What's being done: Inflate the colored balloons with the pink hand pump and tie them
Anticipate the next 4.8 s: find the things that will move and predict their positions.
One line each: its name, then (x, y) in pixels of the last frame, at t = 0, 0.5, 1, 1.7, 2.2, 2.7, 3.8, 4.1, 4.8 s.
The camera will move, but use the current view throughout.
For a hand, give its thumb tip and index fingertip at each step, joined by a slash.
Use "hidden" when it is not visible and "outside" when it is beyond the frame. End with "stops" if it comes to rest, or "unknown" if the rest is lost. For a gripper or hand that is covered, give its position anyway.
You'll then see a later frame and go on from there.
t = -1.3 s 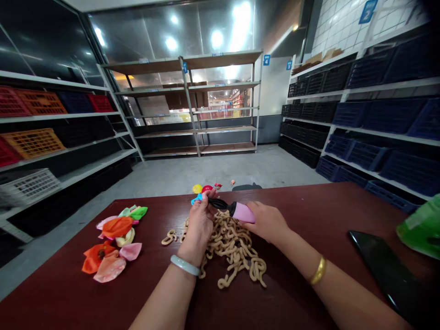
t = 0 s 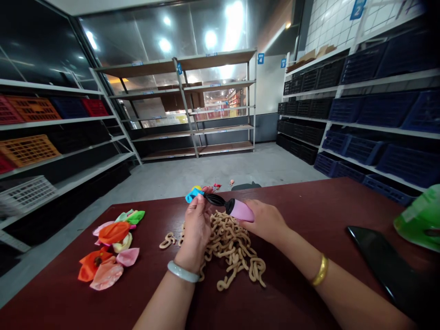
blue balloon: (192, 195) (197, 194) (188, 197) (194, 197) (177, 199) (181, 194) (181, 192) (181, 198) (164, 193)
pink hand pump with black nozzle: (241, 211) (243, 208) (240, 212) (240, 216) (237, 222) (241, 221) (244, 223) (243, 223) (238, 228)
left hand: (203, 193)/(207, 189) (208, 195)/(213, 191) (202, 193)/(203, 194) (206, 195)/(210, 196) (189, 192)/(192, 194) (190, 192)/(196, 190) (203, 197)/(210, 197) (204, 197)/(210, 198) (189, 194)/(189, 198)
right hand: (239, 220)/(242, 205) (241, 217)/(245, 202) (239, 222)/(241, 206) (236, 228)/(240, 212) (235, 233)/(233, 214) (239, 230)/(235, 213) unknown

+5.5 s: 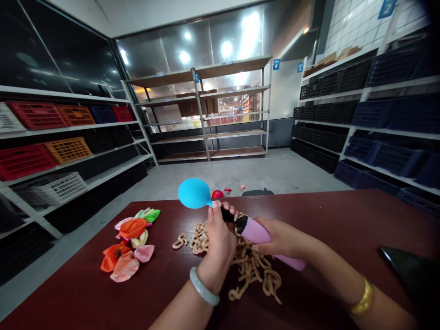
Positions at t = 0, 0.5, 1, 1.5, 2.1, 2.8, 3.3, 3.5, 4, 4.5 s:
blue balloon: (195, 192) (158, 184) (176, 184) (188, 182) (167, 189) (190, 189) (149, 188) (180, 186) (175, 176) (178, 184)
pink hand pump with black nozzle: (256, 232) (240, 232) (248, 232) (246, 230) (246, 234) (252, 229) (255, 227) (255, 229) (251, 228) (255, 228)
left hand: (218, 200)/(220, 206) (186, 189)/(191, 195) (200, 190)/(201, 197) (215, 191)/(215, 199) (192, 190)/(192, 195) (225, 197)/(226, 206) (184, 188)/(183, 192) (215, 196)/(214, 201) (209, 191)/(208, 197) (208, 193)/(207, 198)
right hand: (259, 251)/(250, 228) (240, 247)/(239, 221) (249, 245)/(247, 220) (245, 244)/(243, 217) (249, 248)/(246, 225) (245, 239)/(250, 221) (250, 239)/(257, 224) (249, 240)/(255, 224) (245, 240)/(250, 220) (250, 237)/(258, 226)

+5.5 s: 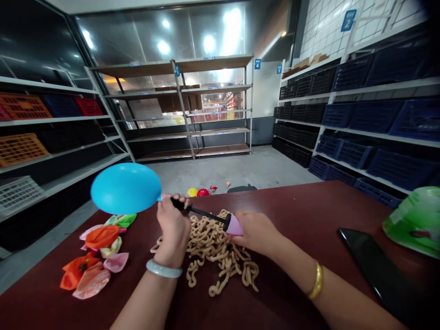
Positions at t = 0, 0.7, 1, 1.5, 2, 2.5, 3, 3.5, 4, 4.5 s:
blue balloon: (126, 188) (137, 179) (120, 197) (164, 187) (111, 197) (164, 195) (137, 185) (145, 188) (148, 184) (125, 192)
left hand: (171, 192)/(170, 198) (181, 192)/(180, 197) (163, 193)/(164, 199) (202, 202)/(206, 208) (155, 191)/(159, 197) (202, 202)/(206, 208) (173, 193)/(178, 200) (183, 196)/(187, 203) (189, 195)/(194, 201) (167, 193)/(174, 200)

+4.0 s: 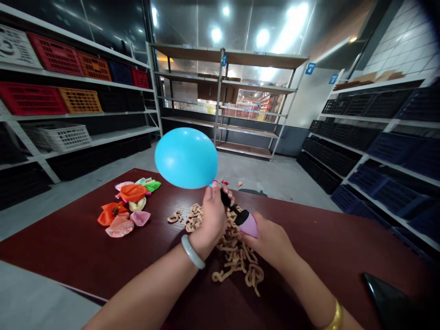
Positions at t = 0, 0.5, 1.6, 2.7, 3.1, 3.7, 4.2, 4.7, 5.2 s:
blue balloon: (186, 158) (166, 159) (168, 159) (165, 158) (191, 163) (144, 157) (200, 157) (169, 146) (181, 154)
left hand: (218, 180)/(221, 188) (198, 172)/(202, 180) (204, 175)/(206, 183) (199, 173)/(202, 181) (228, 191)/(229, 198) (187, 169)/(190, 175) (230, 191)/(229, 198) (197, 172)/(200, 178) (211, 178)/(214, 185)

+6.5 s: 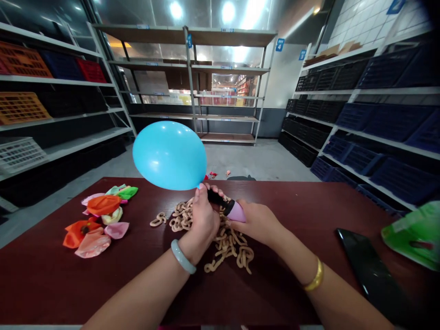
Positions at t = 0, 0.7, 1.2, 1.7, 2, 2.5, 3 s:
blue balloon: (170, 156) (160, 145) (192, 161) (213, 153) (230, 141) (199, 150) (128, 155)
pink hand pump with black nozzle: (236, 212) (239, 210) (267, 199) (276, 212) stops
left hand: (205, 182)/(208, 189) (192, 179)/(193, 181) (194, 179)/(196, 182) (235, 194)/(241, 195) (237, 199)/(237, 208) (211, 178)/(213, 182) (165, 167)/(170, 173)
right hand: (230, 222)/(238, 211) (236, 217)/(231, 196) (266, 205)/(268, 195) (236, 198)/(232, 201) (238, 201)/(240, 206) (216, 188)/(216, 191) (206, 205)/(204, 207)

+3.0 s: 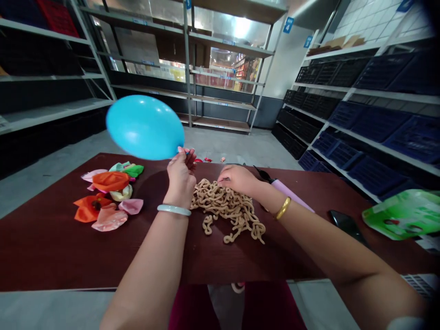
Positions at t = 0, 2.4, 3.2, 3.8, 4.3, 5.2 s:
blue balloon: (145, 127) (227, 127) (244, 136) (242, 142) (245, 140) (237, 135)
tan balloon-tying clip: hidden (214, 161) (231, 173) (236, 176) (237, 173) (239, 170)
left hand: (182, 145)/(187, 151) (220, 159)/(216, 161) (233, 169)/(233, 174) (234, 171)/(233, 179) (237, 167)/(237, 175) (240, 169)/(242, 172)
right hand: (221, 185)/(219, 187) (218, 160)/(218, 164) (238, 170)/(233, 173) (240, 171)/(240, 174) (241, 169)/(239, 171) (245, 167)/(244, 172)

